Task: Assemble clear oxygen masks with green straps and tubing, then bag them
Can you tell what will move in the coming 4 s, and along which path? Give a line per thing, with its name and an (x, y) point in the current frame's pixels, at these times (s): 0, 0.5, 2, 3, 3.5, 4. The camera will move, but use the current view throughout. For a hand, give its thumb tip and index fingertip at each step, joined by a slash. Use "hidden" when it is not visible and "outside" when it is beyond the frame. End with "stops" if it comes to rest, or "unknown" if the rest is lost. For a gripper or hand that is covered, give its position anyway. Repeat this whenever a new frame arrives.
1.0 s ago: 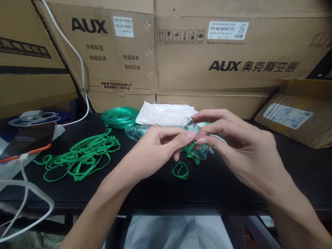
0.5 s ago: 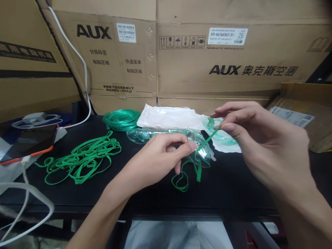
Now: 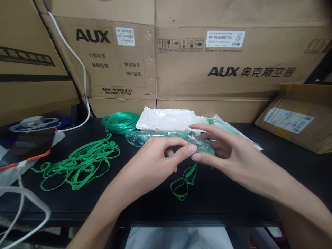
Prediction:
clear oxygen mask: (200, 145) (201, 140) (202, 142) (198, 153) (200, 156) (195, 152)
green elastic strap: (184, 180) (189, 174) (187, 162) (180, 152) (183, 147) (184, 147)
left hand: (196, 147)/(188, 161) (178, 193)/(182, 191) (189, 146)/(188, 150) (186, 143)/(188, 141) (207, 148)/(203, 139) (199, 150)/(199, 139)
right hand: (195, 157)/(190, 128) (196, 153)/(192, 131) (198, 156)/(203, 134) (197, 144)/(192, 136) (196, 140)/(194, 137) (200, 137)/(200, 141)

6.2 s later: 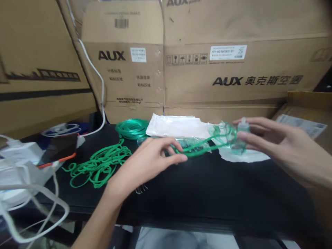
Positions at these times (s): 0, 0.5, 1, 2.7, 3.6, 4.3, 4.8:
clear oxygen mask: (232, 137) (218, 172) (217, 173) (242, 199) (231, 198) (234, 190) (224, 177)
green elastic strap: (202, 147) (194, 183) (191, 183) (226, 222) (216, 221) (228, 219) (226, 212)
coil of green tubing: (133, 127) (133, 127) (134, 125) (184, 174) (187, 179) (190, 198) (191, 194)
left hand: (188, 157)/(182, 155) (142, 123)/(141, 125) (138, 122)/(134, 122) (176, 197)/(186, 196) (190, 179)/(189, 181) (183, 163)/(185, 162) (182, 172)/(187, 177)
right hand: (236, 140)/(233, 126) (213, 172)/(205, 161) (212, 175)/(203, 162) (236, 207)/(214, 186) (220, 205)/(209, 190) (219, 190)/(215, 184) (214, 176)/(208, 170)

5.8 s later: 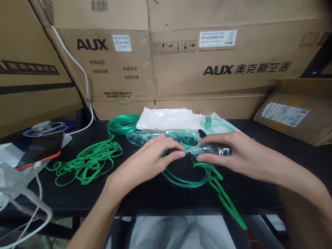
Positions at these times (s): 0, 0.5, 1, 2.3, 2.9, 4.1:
green elastic strap: (220, 190) (212, 183) (202, 186) (208, 184) (215, 168) (216, 176)
left hand: (184, 155)/(186, 154) (188, 154)/(188, 162) (185, 149)/(187, 151) (182, 149)/(188, 159) (191, 157)/(189, 170) (181, 156)/(190, 165)
right hand: (199, 158)/(195, 147) (199, 159)/(194, 144) (195, 153)/(202, 162) (196, 157)/(191, 144) (199, 161)/(192, 145) (196, 163)/(195, 160)

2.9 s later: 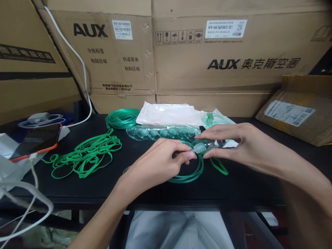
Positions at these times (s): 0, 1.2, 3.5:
clear oxygen mask: (210, 146) (209, 152) (199, 133)
green elastic strap: (218, 165) (219, 173) (211, 128)
coil of green tubing: (183, 165) (182, 164) (213, 174)
left hand: (193, 153)/(191, 166) (182, 152)/(191, 161) (199, 165)/(192, 153)
right hand: (201, 158)/(194, 141) (198, 160)/(196, 156) (208, 164)/(202, 172)

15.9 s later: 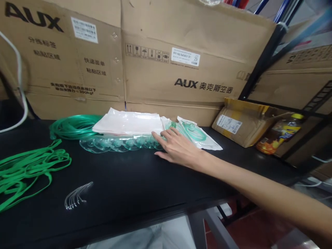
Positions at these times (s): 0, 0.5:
right hand: (157, 152)/(152, 133) (161, 142)/(148, 133)

